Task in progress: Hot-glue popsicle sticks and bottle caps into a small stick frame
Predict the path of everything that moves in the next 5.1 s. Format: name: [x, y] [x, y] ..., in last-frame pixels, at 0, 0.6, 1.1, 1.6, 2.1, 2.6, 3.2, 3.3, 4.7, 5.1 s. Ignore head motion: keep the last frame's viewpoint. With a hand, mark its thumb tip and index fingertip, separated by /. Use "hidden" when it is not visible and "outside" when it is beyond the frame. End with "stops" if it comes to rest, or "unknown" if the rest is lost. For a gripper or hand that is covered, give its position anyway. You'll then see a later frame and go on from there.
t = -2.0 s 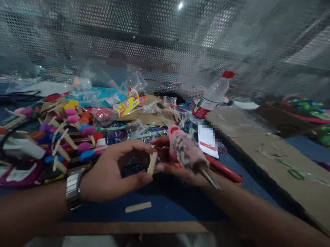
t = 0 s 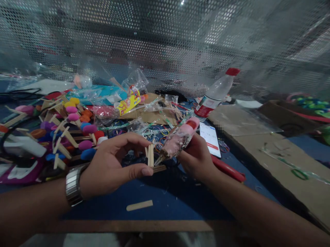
pink hot glue gun: [179, 139] [179, 139] [180, 138] [182, 137] [182, 135] [182, 134] [183, 133] [183, 133] [185, 129] [196, 137]
small glued stick frame: [151, 156] [151, 156] [151, 157] [151, 157] [151, 158] [151, 158] [152, 159] [152, 159] [153, 159] [156, 164]
left hand: [155, 172]/[152, 148] [154, 173]/[153, 149] [153, 173]/[152, 148] [155, 174]/[152, 148] [154, 175]/[151, 149] [153, 175]/[152, 149] [153, 175]/[152, 148] [153, 175]/[152, 148] [156, 176]/[156, 150] [157, 180]/[157, 155]
right hand: [166, 149]/[172, 143] [166, 148]/[173, 144] [167, 147]/[174, 142] [168, 147]/[175, 142] [169, 145]/[176, 141] [171, 143]/[177, 141] [173, 142]/[179, 141] [172, 142]/[179, 140] [169, 137]/[181, 137] [158, 157]/[165, 133]

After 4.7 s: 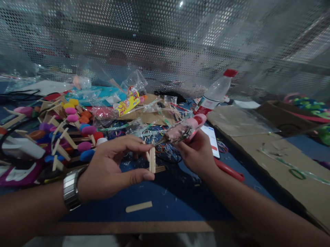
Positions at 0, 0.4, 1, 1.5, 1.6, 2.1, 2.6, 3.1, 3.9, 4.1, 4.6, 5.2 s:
pink hot glue gun: [184, 130] [195, 138] [198, 153] [200, 152] [201, 155] [204, 160] [204, 160] [198, 162] [196, 162] [196, 162] [193, 161] [193, 161]
small glued stick frame: [152, 160] [155, 165] [157, 168] [153, 161] [154, 163] [155, 164] [157, 166] [156, 166] [154, 165] [153, 164] [152, 163] [153, 162]
short wooden stick piece: hidden hidden hidden [159, 159] [159, 161] [159, 163] [159, 166] [159, 166] [156, 164] [156, 164] [155, 163] [155, 161]
left hand: [155, 177]/[155, 151] [157, 181]/[157, 156] [159, 184]/[160, 159] [153, 178]/[154, 153] [154, 178]/[154, 153] [154, 179]/[153, 156] [156, 182]/[155, 158] [156, 180]/[154, 159] [155, 176]/[150, 158] [155, 176]/[150, 158] [152, 172]/[149, 158] [152, 171]/[151, 158]
right hand: [168, 138]/[180, 138] [158, 158]/[164, 134] [155, 175]/[153, 149] [155, 179]/[157, 150] [154, 181]/[156, 152] [152, 182]/[157, 157] [155, 184]/[155, 157] [155, 185]/[156, 160] [155, 183]/[156, 159] [155, 183]/[156, 160] [153, 180]/[154, 158] [152, 174]/[153, 157]

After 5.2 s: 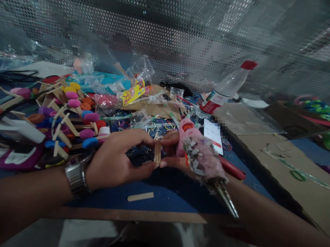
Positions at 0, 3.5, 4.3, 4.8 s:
pink hot glue gun: [200, 154] [190, 121] [170, 125] [177, 118]
small glued stick frame: [157, 153] [164, 124] [156, 136] [157, 136]
narrow popsicle stick panel: hidden [157, 154] [157, 154] [150, 153]
right hand: [156, 166]/[157, 149] [164, 131]/[166, 121] [159, 139]/[164, 136] [162, 127]/[170, 130]

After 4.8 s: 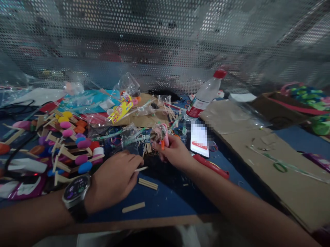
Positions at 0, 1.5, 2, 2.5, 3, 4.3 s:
pink hot glue gun: [161, 134] [171, 139] [169, 151] [175, 137] [177, 141] [153, 196]
narrow popsicle stick panel: [141, 169] [140, 171] [141, 165] [152, 144] hidden [111, 163]
left hand: [136, 171]/[141, 169] [143, 168]/[145, 173] [144, 167]/[149, 163] [129, 153]/[127, 175] [134, 153]/[134, 142] [118, 144]/[118, 156]
right hand: [148, 146]/[157, 145] [152, 151]/[162, 148] [145, 172]/[160, 160] [154, 147]/[162, 145] [155, 149]/[165, 151] [148, 187]/[153, 186]

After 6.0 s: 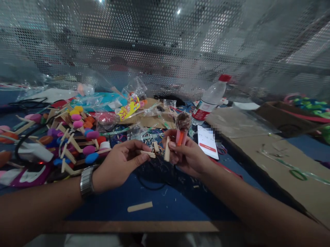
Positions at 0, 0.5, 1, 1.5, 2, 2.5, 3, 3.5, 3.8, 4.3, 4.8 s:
pink hot glue gun: [183, 126] [182, 130] [176, 134] [175, 136] [172, 138] [168, 142] [167, 142] [168, 143] [175, 131] [169, 130] [170, 137]
narrow popsicle stick panel: [146, 153] [143, 152] [145, 154] [144, 156] [141, 158] [142, 161] [141, 161] [140, 159] [136, 150] [131, 145] [133, 149]
narrow popsicle stick panel: [167, 149] [161, 151] [157, 153] [156, 155] [155, 157] [155, 161] [154, 162] [154, 161] [157, 147] [154, 157] [153, 166]
left hand: [151, 156]/[151, 152] [154, 155]/[149, 153] [153, 154]/[150, 152] [151, 155]/[151, 153] [154, 165]/[150, 156] [155, 168]/[155, 161] [155, 168]/[151, 162] [155, 166]/[151, 160] [148, 153]/[144, 148] [140, 145]/[138, 141] [140, 150]/[140, 145]
right hand: [167, 144]/[167, 139] [163, 149]/[166, 147] [160, 151]/[164, 151] [160, 154]/[164, 153] [156, 160]/[162, 154] [154, 165]/[160, 157] [153, 164]/[159, 158] [156, 162]/[159, 159] [160, 149]/[162, 145] [163, 152]/[164, 145] [159, 151]/[170, 149]

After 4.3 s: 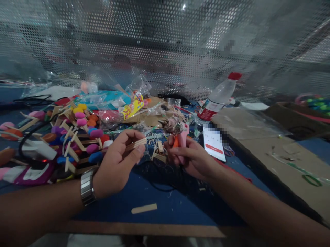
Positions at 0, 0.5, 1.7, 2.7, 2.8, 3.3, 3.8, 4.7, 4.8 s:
pink hot glue gun: [176, 129] [176, 136] [176, 139] stops
narrow popsicle stick panel: [136, 144] [138, 148] [140, 151] stops
narrow popsicle stick panel: [160, 157] [160, 167] stops
left hand: [145, 144]/[142, 140] [145, 149]/[145, 144] [147, 152]/[147, 148] stops
right hand: [169, 152]/[170, 144] [164, 151]/[176, 149] stops

